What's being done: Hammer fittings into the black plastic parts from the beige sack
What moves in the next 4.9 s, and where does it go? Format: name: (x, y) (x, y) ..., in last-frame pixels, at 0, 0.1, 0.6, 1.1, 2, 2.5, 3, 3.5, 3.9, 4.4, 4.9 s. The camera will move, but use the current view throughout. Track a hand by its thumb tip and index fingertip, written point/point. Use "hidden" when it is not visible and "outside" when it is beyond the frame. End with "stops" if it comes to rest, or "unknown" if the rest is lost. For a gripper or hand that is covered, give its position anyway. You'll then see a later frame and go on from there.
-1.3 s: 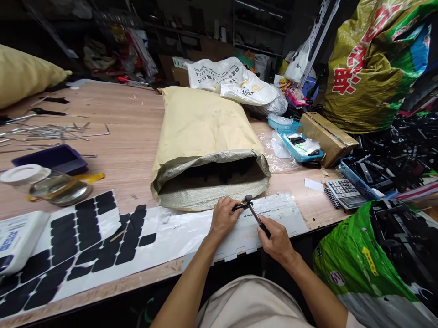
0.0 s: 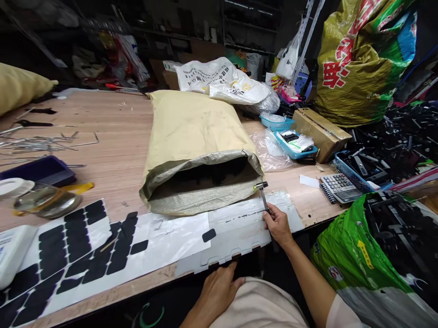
small hammer: (266, 204) (265, 204) (265, 203) (266, 204) (251, 218) (261, 209) (264, 209) (264, 207) (261, 208) (261, 208) (258, 213)
black plastic part: hidden hidden hidden (238, 206) (234, 208) (237, 208) (238, 273) hidden hidden hidden hidden
black plastic part: hidden hidden hidden hidden hidden hidden hidden hidden hidden (231, 196) (236, 207)
left hand: (240, 279)/(240, 266) (247, 274)/(246, 265) (222, 180)/(220, 182) (236, 210)/(237, 205) (237, 209)/(237, 206) (237, 210)/(236, 206) (233, 278)/(238, 272) (347, 313)/(354, 254) (218, 176)/(215, 179) (232, 198)/(230, 196) (236, 209)/(238, 204)
right hand: (264, 212)/(261, 205) (264, 212)/(261, 205) (264, 211)/(260, 205) (264, 212)/(260, 206) (256, 230)/(249, 217) (259, 218)/(257, 209) (262, 216)/(260, 208) (263, 216)/(260, 208) (260, 218)/(257, 209) (261, 218)/(258, 210) (259, 225)/(256, 214)

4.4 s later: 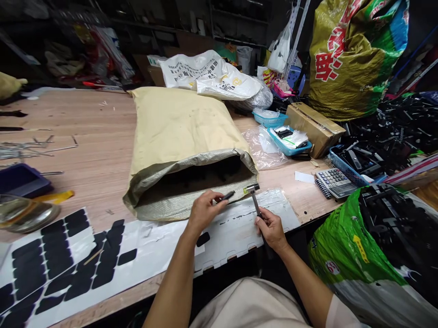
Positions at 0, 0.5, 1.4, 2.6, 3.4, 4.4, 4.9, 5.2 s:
small hammer: (257, 208) (254, 214) (257, 208) (263, 205) (262, 205) (250, 218) (244, 224) (252, 210)
black plastic part: (225, 197) (232, 207) (231, 208) hidden hidden hidden hidden hidden
left hand: (226, 199)/(224, 197) (232, 210)/(233, 205) (231, 210)/(233, 206) (243, 277)/(242, 271) (220, 185)/(216, 191) (231, 212)/(232, 209) stops
right hand: (257, 218)/(254, 210) (255, 226)/(251, 214) (258, 220)/(256, 209) (261, 214)/(259, 206) (261, 214)/(258, 206) (255, 232)/(249, 219) (250, 236)/(242, 222) (255, 221)/(251, 211)

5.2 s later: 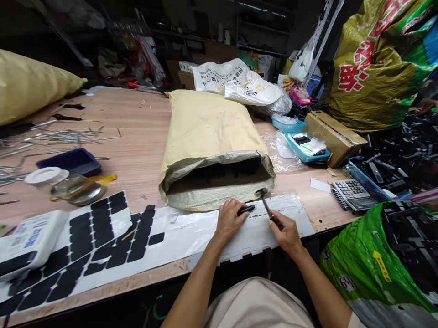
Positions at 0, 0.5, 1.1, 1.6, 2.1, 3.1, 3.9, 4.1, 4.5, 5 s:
small hammer: (268, 210) (273, 207) (272, 207) (272, 205) (273, 206) (261, 219) (276, 210) stops
black plastic part: (246, 210) (262, 282) hidden hidden hidden hidden hidden hidden hidden hidden
black plastic part: hidden hidden hidden hidden (247, 208) (243, 209) (260, 276) hidden hidden hidden
left hand: (247, 211)/(247, 208) (267, 283)/(264, 285) (259, 230)/(257, 238) (222, 178)/(218, 180) (249, 210)/(248, 207) (246, 210)/(248, 207) (262, 282)/(260, 283) (255, 270)/(253, 266) (245, 205)/(242, 203) (226, 191)/(222, 189)
right hand: (271, 221)/(267, 211) (272, 216)/(269, 207) (273, 217)/(269, 208) (273, 215)/(268, 208) (273, 216)/(268, 208) (266, 233)/(260, 220) (276, 219)/(273, 209) stops

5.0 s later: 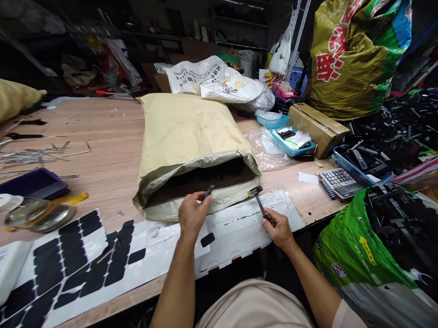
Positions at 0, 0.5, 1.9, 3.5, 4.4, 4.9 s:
small hammer: (263, 209) (261, 212) (265, 203) (262, 204) (260, 207) (248, 218)
black plastic part: (206, 193) (235, 209) (242, 229) hidden hidden hidden
left hand: (210, 196)/(207, 195) (233, 211)/(233, 208) (241, 233)/(243, 231) unknown
right hand: (264, 219)/(260, 210) (262, 224)/(259, 213) (264, 211)/(262, 204) (262, 213)/(258, 206) (261, 216)/(258, 208) (254, 230)/(247, 218)

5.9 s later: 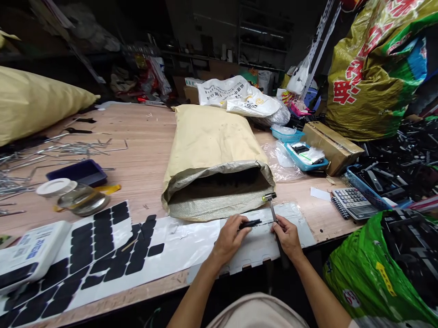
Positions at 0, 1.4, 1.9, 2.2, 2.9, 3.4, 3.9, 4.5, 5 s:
small hammer: (274, 216) (271, 217) (269, 215) (269, 217) (259, 223) (259, 219) (270, 213) stops
black plastic part: hidden hidden (236, 207) (243, 210) (241, 212) (241, 211) (255, 234) hidden hidden
left hand: (249, 228)/(250, 226) (228, 186)/(220, 192) (234, 209)/(234, 207) (242, 213)/(241, 209) (243, 214)/(242, 212) (242, 213)/(242, 213) (253, 240)/(252, 238) (260, 283)/(259, 281) (228, 183)/(228, 188)
right hand: (273, 222)/(270, 216) (271, 226)/(266, 220) (270, 226)/(266, 218) (270, 226)/(267, 218) (262, 233)/(257, 221) (262, 229)/(258, 218) (269, 219)/(265, 214) stops

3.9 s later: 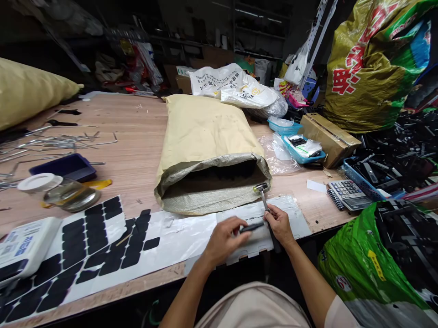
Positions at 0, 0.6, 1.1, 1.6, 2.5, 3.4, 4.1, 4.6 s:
small hammer: (266, 206) (265, 207) (264, 206) (265, 205) (259, 212) (257, 212) (268, 206) (266, 204)
black plastic part: hidden hidden hidden hidden (237, 202) (238, 203) (254, 276) hidden
left hand: (249, 233)/(248, 231) (256, 273)/(255, 271) (223, 177)/(223, 182) unknown
right hand: (265, 212)/(261, 207) (265, 214)/(261, 207) (264, 214)/(260, 207) (263, 213)/(260, 207) (263, 222)/(258, 211) (261, 221)/(256, 211) (267, 211)/(263, 206) (266, 212)/(263, 206)

